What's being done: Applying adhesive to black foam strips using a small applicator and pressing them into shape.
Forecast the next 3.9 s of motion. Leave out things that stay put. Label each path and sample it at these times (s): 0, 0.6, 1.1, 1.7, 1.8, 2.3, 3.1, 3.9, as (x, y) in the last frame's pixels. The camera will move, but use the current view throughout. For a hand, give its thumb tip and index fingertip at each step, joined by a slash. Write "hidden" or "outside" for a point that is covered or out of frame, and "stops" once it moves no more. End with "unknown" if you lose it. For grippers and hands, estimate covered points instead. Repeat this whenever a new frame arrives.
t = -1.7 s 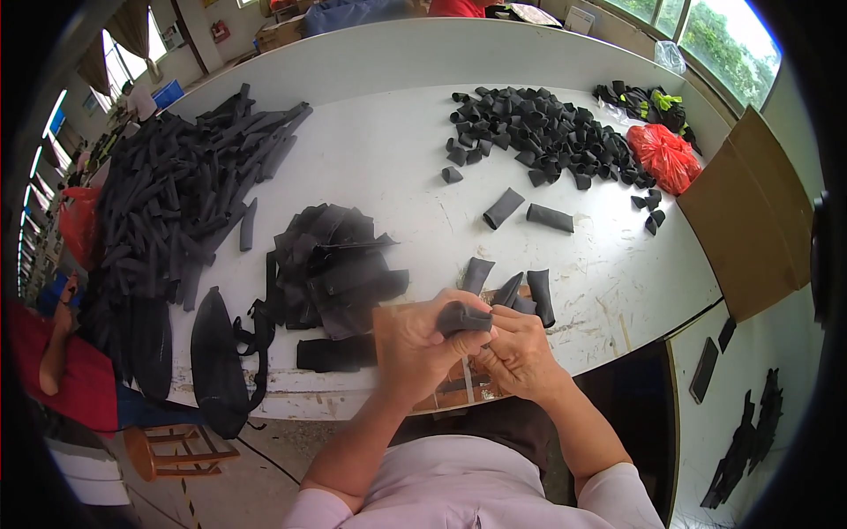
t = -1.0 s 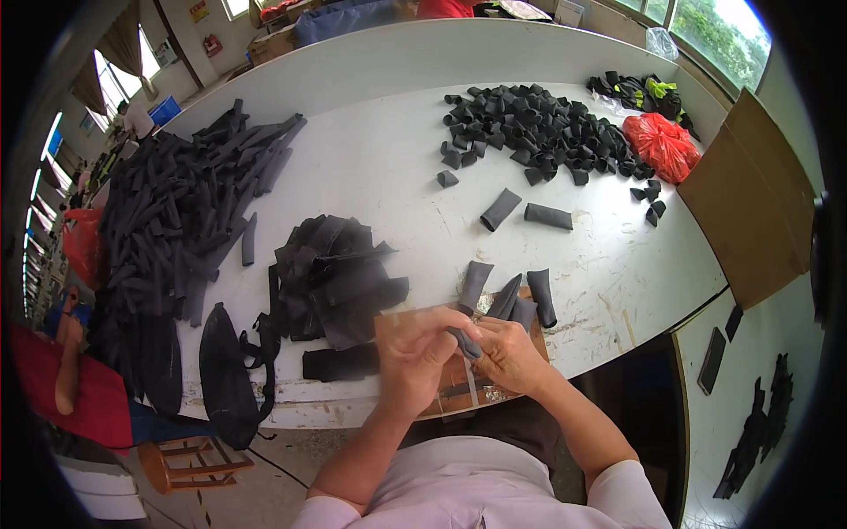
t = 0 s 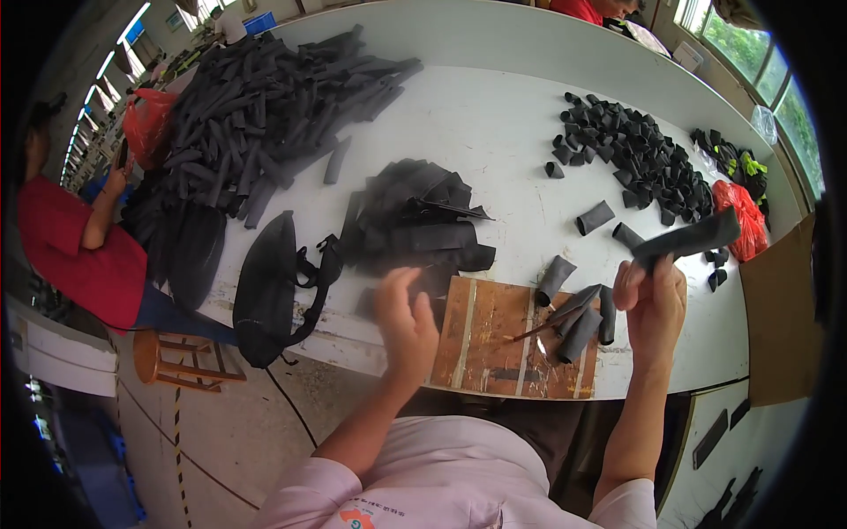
black fabric sleeve: (686, 239) (631, 281) stops
black fabric sleeve: (377, 302) (445, 314) (501, 353) (494, 337) (492, 340) (481, 346) (486, 373) (543, 303)
left hand: (421, 298)/(413, 275) (406, 337)/(401, 331) (458, 381)/(471, 388) (473, 380)/(474, 371) (469, 374)/(470, 369) (462, 365)/(461, 362) (470, 378)/(472, 353) (531, 292)/(556, 282)
right hand: (658, 262)/(619, 282) (462, 379)/(452, 367) (493, 378)/(484, 350) (498, 357)/(490, 358) (489, 360)/(481, 366) (475, 376)/(478, 365) (499, 363)/(494, 373) (576, 292)/(566, 313)

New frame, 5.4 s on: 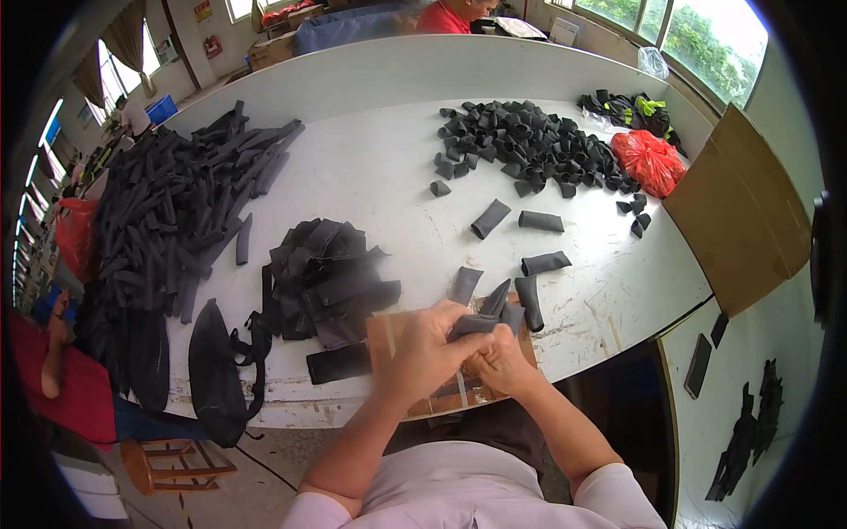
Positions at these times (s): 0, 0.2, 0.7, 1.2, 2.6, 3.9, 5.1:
black fabric sleeve: (474, 325) (461, 328) (435, 335) (516, 228) stops
black fabric sleeve: (339, 364) (339, 364) (339, 364) (339, 366) (404, 374) (433, 386) (436, 325)
left hand: (479, 336)/(475, 323) (473, 333)/(466, 314) (406, 323)/(416, 316) (325, 370)/(311, 357) (424, 391)/(417, 392) (421, 409)/(421, 375) (408, 315)/(436, 293)
right hand: (457, 351)/(452, 344) (454, 348)/(451, 345) (442, 353)/(463, 352) (463, 358)/(467, 376) (425, 405)/(428, 378) (440, 381)/(439, 387) (451, 314)/(455, 333)

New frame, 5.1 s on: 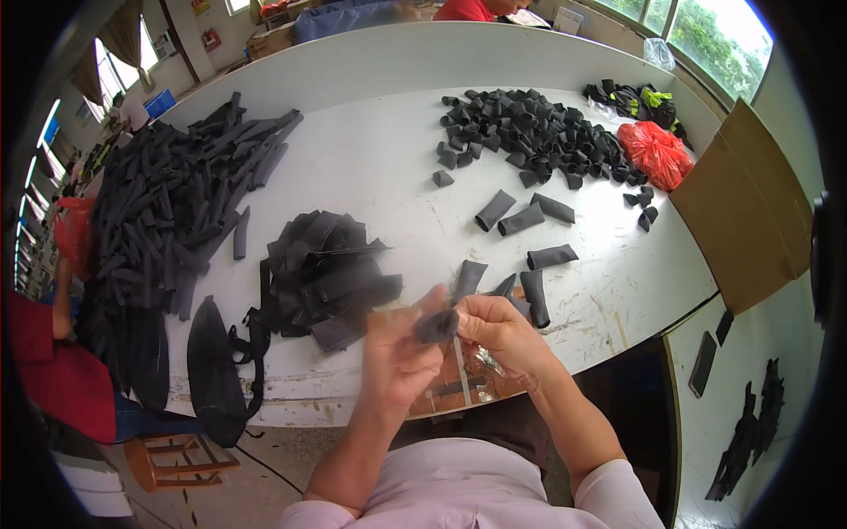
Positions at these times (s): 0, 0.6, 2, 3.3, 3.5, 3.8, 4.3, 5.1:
black fabric sleeve: (437, 325) (456, 331) (431, 338) (536, 242) stops
black fabric sleeve: hidden hidden hidden hidden (331, 285) (353, 312) (357, 331) (393, 397)
left hand: (407, 315)/(437, 291) (449, 332)/(441, 320) (423, 335)/(431, 317) (339, 299)/(330, 295) (331, 317)/(320, 315) (346, 343)/(330, 326) (330, 335)/(327, 316) (349, 378)/(371, 376)
right hand: (453, 314)/(457, 334) (465, 318)/(469, 327) (443, 355)/(461, 351) (429, 388)/(433, 403) (412, 385)/(420, 394) (367, 329)/(370, 317) (379, 337)/(379, 325) (406, 389)/(411, 383)

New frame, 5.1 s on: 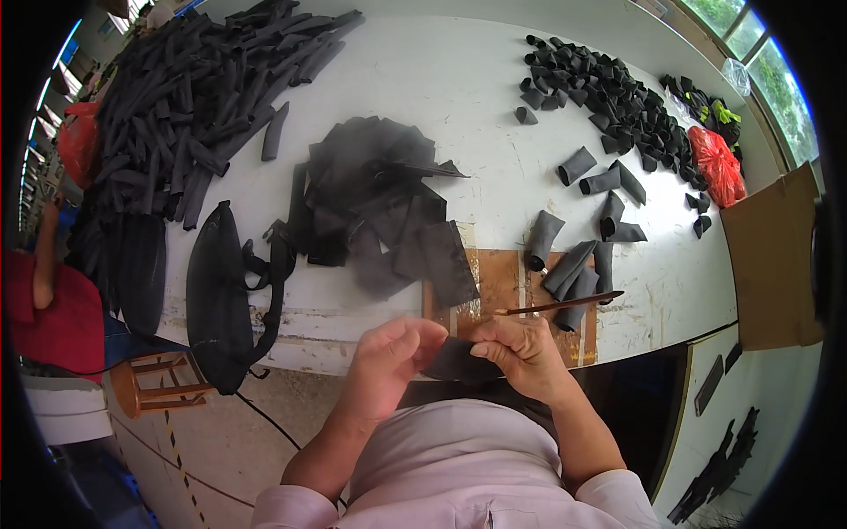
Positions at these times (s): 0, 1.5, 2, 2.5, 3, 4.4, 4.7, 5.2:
black fabric sleeve: (459, 360) (473, 378) (482, 332) (471, 353) (483, 316) (480, 268) (505, 290) (497, 278)
left hand: (413, 331)/(436, 331) (458, 374)/(463, 369) (479, 367)/(480, 361) (481, 365)/(476, 353) (475, 352)/(476, 336) (515, 254)/(546, 235) (542, 297)/(533, 259) (560, 297)/(558, 282)
right hand: (472, 351)/(478, 345) (493, 364)/(504, 345) (497, 375)/(505, 362) (497, 360)/(501, 355) (508, 357)/(504, 365) (569, 271)/(563, 293) (548, 282)/(538, 301) (527, 315)/(546, 311)

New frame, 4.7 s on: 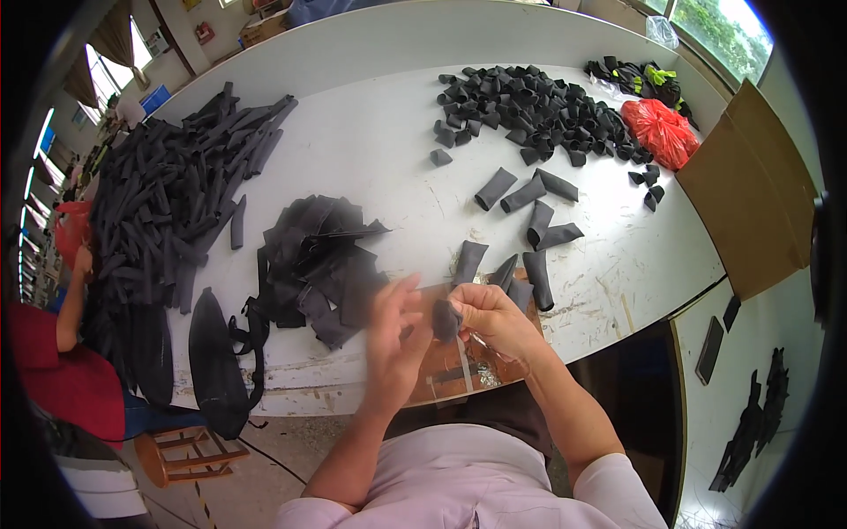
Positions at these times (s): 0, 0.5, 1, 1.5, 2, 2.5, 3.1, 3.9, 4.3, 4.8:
black fabric sleeve: (446, 319) (430, 311) (462, 325) (509, 279) (537, 221) stops
black fabric sleeve: (360, 291) (360, 291) (360, 291) (382, 309) (417, 340) (390, 342) (387, 339) (382, 347) (383, 348) (376, 329)
left hand: (432, 320)/(424, 290) (432, 317)/(435, 305) (460, 323)/(457, 309) (375, 296)/(355, 281) (405, 344)/(404, 312) (385, 350)/(376, 316) (360, 341)/(368, 348) (347, 342)/(352, 338) (361, 341)/(364, 335) (359, 323)/(360, 315)
right hand: (450, 305)/(449, 323) (443, 337)/(462, 330) (448, 342)/(461, 334) (475, 291)/(480, 316) (414, 373)/(431, 343) (392, 356)/(406, 336) (402, 361)/(395, 343) (400, 371)/(388, 350) (400, 370)/(390, 350) (389, 354)/(390, 320)

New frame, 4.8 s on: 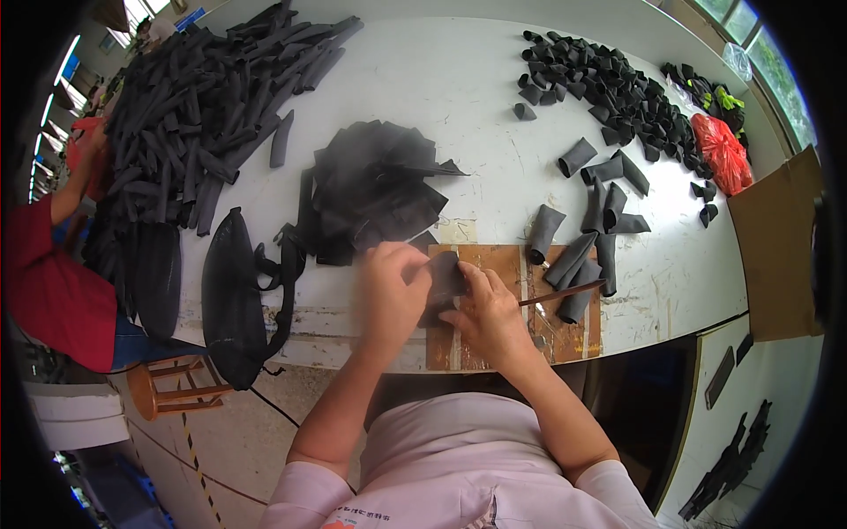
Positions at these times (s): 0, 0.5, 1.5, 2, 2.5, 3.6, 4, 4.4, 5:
black fabric sleeve: (443, 283) (448, 280) (485, 412) (576, 348) (526, 276) (555, 291) (556, 296) (533, 294) (616, 184)
left hand: (423, 273)/(426, 264) (446, 276)/(445, 272) (486, 422)/(520, 373) (558, 341)/(561, 315) (502, 266)/(518, 253) (575, 303)/(579, 289) (584, 304)/(591, 292) (508, 273)/(520, 274) (454, 296)/(445, 286)
right hand: (452, 313)/(462, 276) (463, 284)/(462, 270) (511, 375)/(503, 381) (596, 322)/(593, 330) (544, 269)/(533, 292) (538, 306)/(535, 283) (537, 302)/(541, 290) (533, 308)/(555, 307) (611, 228)/(602, 243)

